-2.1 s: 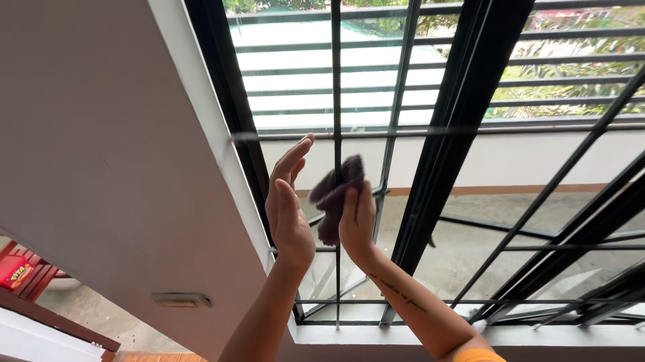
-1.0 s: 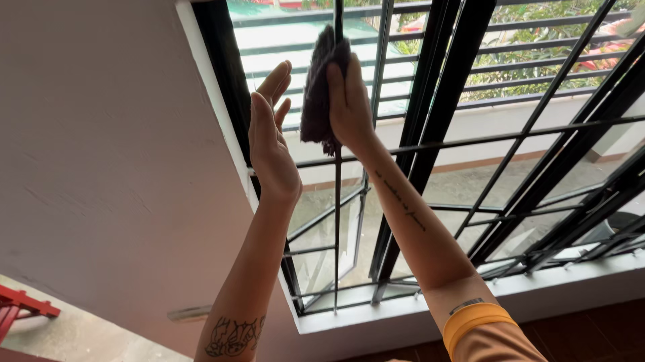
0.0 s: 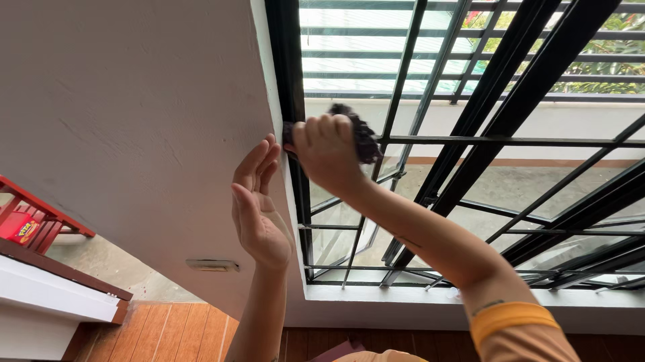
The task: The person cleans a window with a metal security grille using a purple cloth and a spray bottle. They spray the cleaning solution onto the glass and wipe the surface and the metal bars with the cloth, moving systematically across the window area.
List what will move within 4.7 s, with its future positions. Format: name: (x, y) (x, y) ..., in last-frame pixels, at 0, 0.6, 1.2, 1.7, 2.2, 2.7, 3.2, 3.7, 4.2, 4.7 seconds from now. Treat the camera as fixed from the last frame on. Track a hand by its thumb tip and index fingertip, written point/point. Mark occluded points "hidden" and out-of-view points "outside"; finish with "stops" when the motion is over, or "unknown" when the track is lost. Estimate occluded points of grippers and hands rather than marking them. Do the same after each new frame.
purple cloth: (355, 136) (353, 134) (421, 149) (411, 157) (421, 161) (404, 144) (357, 188) (360, 218) (400, 144) (525, 121)
left hand: (229, 187)/(263, 146) (246, 186)/(271, 143) (270, 171)/(297, 134) (330, 178)/(361, 150) (298, 181)/(326, 161) (310, 178)/(340, 161) (314, 199)/(342, 192) (333, 204)/(351, 199) (358, 176)/(381, 164) (366, 167)/(394, 161)
right hand: (291, 139)/(313, 132) (286, 145)/(294, 134) (382, 161)/(387, 142) (385, 163)/(410, 157) (364, 125)/(367, 137) (384, 172)/(379, 163) (355, 177)/(365, 172) (368, 219)/(370, 211) (378, 150)/(396, 123) (503, 145)/(538, 135)

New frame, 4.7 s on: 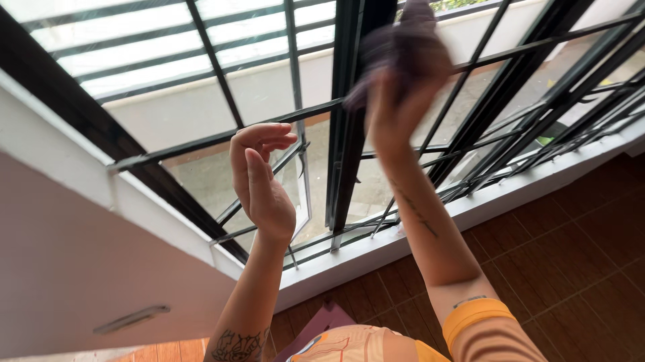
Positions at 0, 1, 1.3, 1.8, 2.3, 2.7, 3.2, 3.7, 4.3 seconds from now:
purple cloth: (395, 52) (340, 45) outside (340, 54) outside outside outside (398, 53) (368, 80)
left hand: (246, 153)/(278, 135) (256, 142)/(289, 127) (263, 130)/(296, 116) (261, 123)/(294, 112) (260, 111)/(296, 104) (271, 106)/(306, 100) (276, 120)/(313, 119) (280, 119)/(315, 120) (289, 134)/(318, 133)
right hand: (385, 83)/(410, 63) (332, 78)/(370, 36) outside (329, 67)/(356, 48) outside (338, 6)/outside outside (388, 66)/(425, 38) (390, 65)/(390, 67)

